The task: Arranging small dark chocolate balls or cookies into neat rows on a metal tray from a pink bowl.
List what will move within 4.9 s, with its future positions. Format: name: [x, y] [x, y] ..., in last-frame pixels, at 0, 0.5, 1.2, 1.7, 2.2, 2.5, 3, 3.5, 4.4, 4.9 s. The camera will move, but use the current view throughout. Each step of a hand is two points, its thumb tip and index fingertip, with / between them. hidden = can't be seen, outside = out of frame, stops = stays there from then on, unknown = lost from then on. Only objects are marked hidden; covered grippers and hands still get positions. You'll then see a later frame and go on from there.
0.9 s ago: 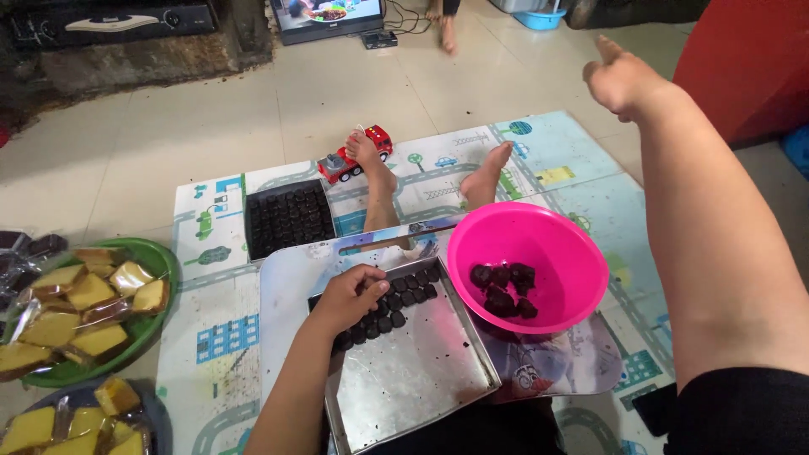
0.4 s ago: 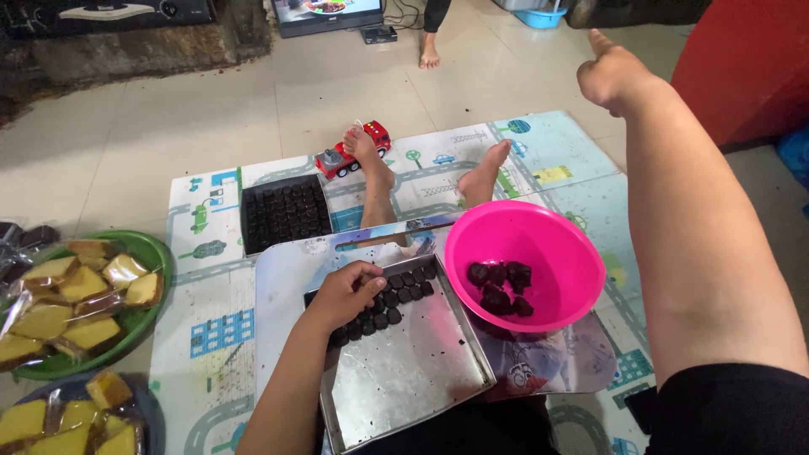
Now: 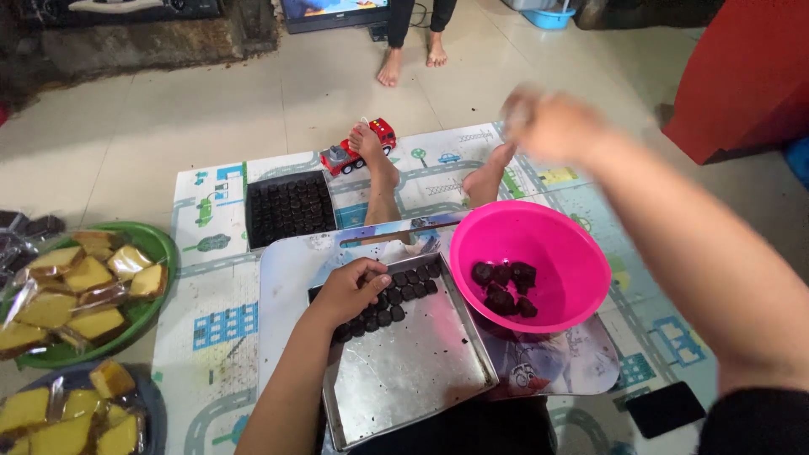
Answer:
right hand: [517, 131]/[515, 112] [418, 364]/[405, 349] [434, 366]/[422, 344] [425, 369]/[427, 352] [426, 357]/[420, 340] [428, 367]/[434, 358] [424, 360]/[424, 357] [437, 368]/[442, 364] [439, 355]/[427, 347] [426, 356]/[434, 351]

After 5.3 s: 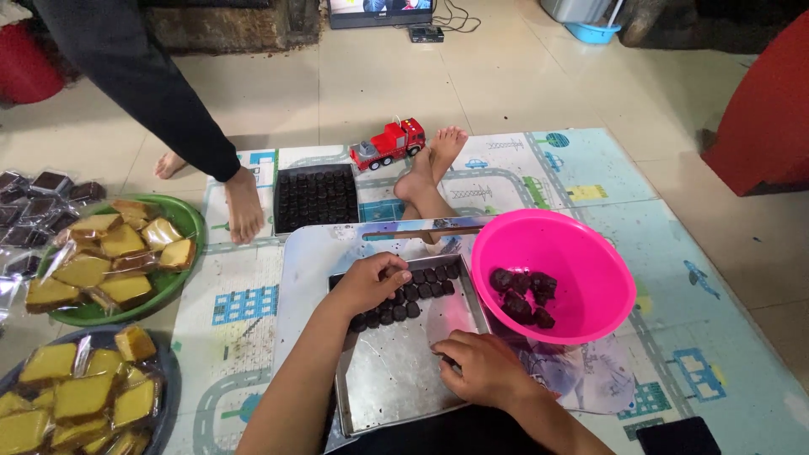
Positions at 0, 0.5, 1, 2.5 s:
right hand: [445, 367]/[437, 350] [438, 369]/[446, 367] [440, 364]/[437, 361] [433, 378]/[457, 363]

